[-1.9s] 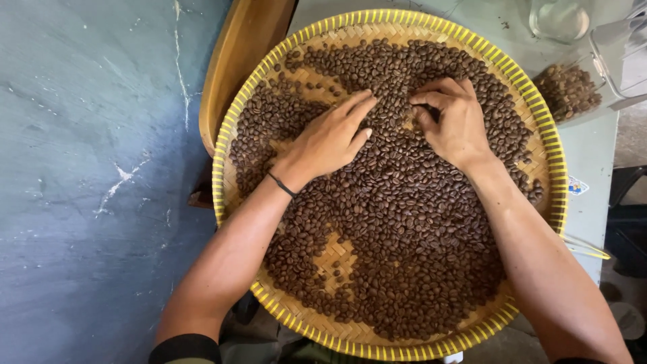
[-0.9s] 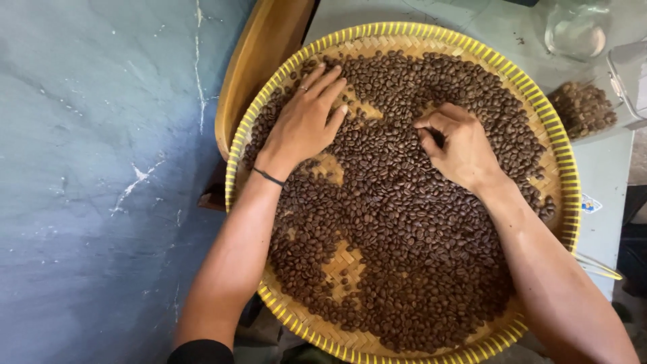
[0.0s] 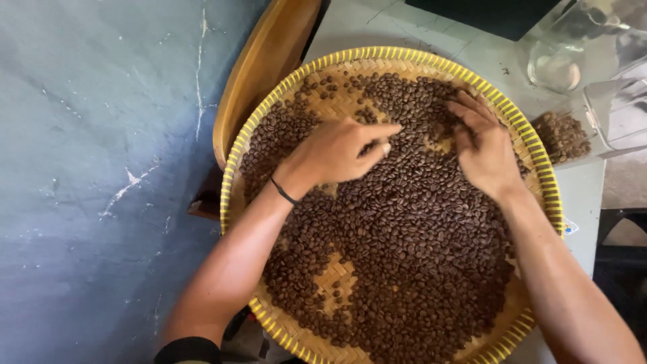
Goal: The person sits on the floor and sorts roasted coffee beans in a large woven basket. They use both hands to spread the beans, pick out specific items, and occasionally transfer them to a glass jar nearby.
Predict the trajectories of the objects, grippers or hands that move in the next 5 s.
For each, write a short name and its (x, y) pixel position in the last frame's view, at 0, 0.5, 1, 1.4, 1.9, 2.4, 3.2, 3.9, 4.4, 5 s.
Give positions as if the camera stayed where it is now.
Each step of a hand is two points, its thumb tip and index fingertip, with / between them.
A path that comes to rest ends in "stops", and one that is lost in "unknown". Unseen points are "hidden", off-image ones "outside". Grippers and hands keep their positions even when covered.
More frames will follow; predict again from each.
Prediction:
left hand: (386, 148)/(399, 136) (352, 126)/(359, 107) (367, 138)/(365, 111) (366, 137)/(363, 114) (364, 136)/(362, 114) (365, 137)/(363, 116) (363, 139)/(362, 139) (331, 98)/(338, 97) (323, 80)/(344, 88) (328, 97)/(336, 98)
right hand: (458, 128)/(445, 107) (384, 108)/(377, 82) (392, 144)/(385, 137) (385, 90)/(377, 84) (376, 90)/(371, 82) (377, 98)/(376, 89) (361, 92)/(357, 88) (355, 99)/(353, 98) (325, 94)/(319, 91) (373, 99)/(369, 90)

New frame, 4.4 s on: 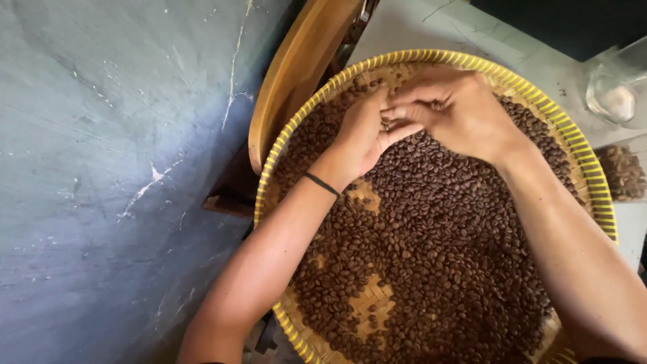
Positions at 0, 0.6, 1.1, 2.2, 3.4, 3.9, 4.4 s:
left hand: (388, 86)/(412, 98) (389, 105)/(393, 106) (393, 126)/(392, 115) (417, 103)/(412, 105) (418, 107)/(404, 115) (413, 121)/(402, 138) (414, 121)/(406, 140)
right hand: (399, 106)/(392, 103) (433, 111)/(429, 101) (433, 117)/(430, 106) (448, 106)/(448, 99) (445, 120)/(438, 115) (531, 141)/(529, 138) (546, 141)/(526, 133)

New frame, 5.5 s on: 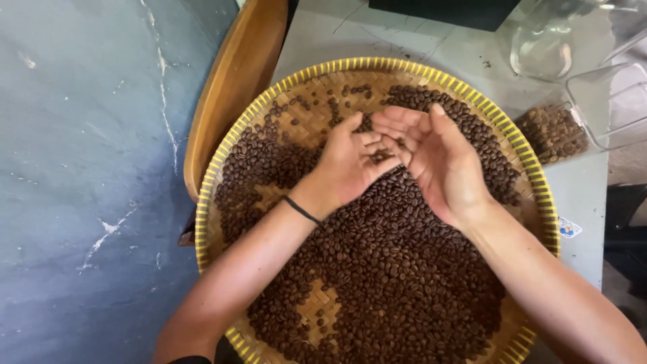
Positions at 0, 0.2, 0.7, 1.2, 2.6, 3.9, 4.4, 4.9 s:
small handful of coffee beans: (382, 154) (378, 153) hidden hidden hidden (320, 131) (343, 137) (345, 140)
left hand: (356, 113)/(391, 132) (359, 116)/(385, 138) (301, 94)/(314, 107) (280, 90)/(293, 88) (322, 145)/(323, 136) (325, 110)/(327, 116) (333, 105)/(361, 115) (327, 102)/(373, 117)
right hand: (437, 107)/(383, 110) (430, 108)/(375, 105) (502, 91)/(482, 91) (395, 151)/(392, 127) (341, 205)/(336, 197) (365, 199)/(346, 199) (393, 117)/(383, 113) (391, 126)/(389, 118)

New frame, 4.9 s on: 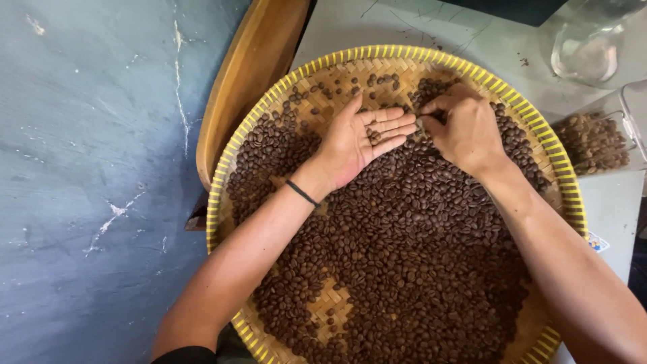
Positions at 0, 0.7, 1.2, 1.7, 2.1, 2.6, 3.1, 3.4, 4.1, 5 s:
left hand: (359, 91)/(405, 111) (370, 100)/(409, 122) (392, 123)/(408, 118) (375, 109)/(401, 113) (381, 111)/(401, 113) (386, 120)/(402, 112) (390, 114)/(409, 117) (388, 113)/(411, 118) (346, 87)/(353, 117) (306, 90)/(295, 115)
right hand: (423, 121)/(422, 113) (407, 122)/(408, 117) (480, 84)/(463, 80) (435, 100)/(425, 92) (433, 100)/(428, 94) (419, 112)/(418, 108) (394, 136)/(403, 127) (422, 110)/(417, 113) (470, 116)/(447, 111) (385, 156)/(383, 140)

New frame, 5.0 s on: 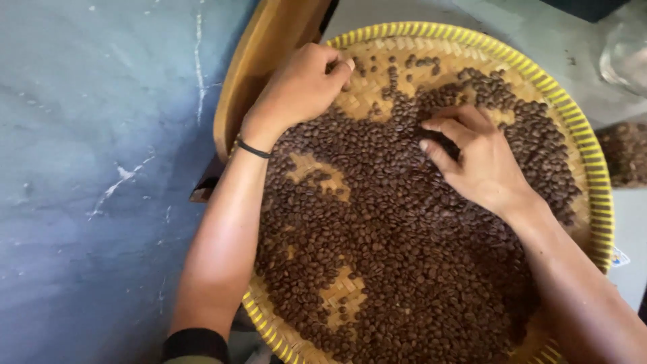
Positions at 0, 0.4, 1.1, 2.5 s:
left hand: (349, 62)/(334, 89) (311, 81)/(298, 102) (309, 88)/(291, 101) (338, 160)/(342, 153)
right hand: (425, 144)/(423, 126) (373, 207)/(360, 185) (430, 150)/(446, 160) (367, 162)/(359, 156)

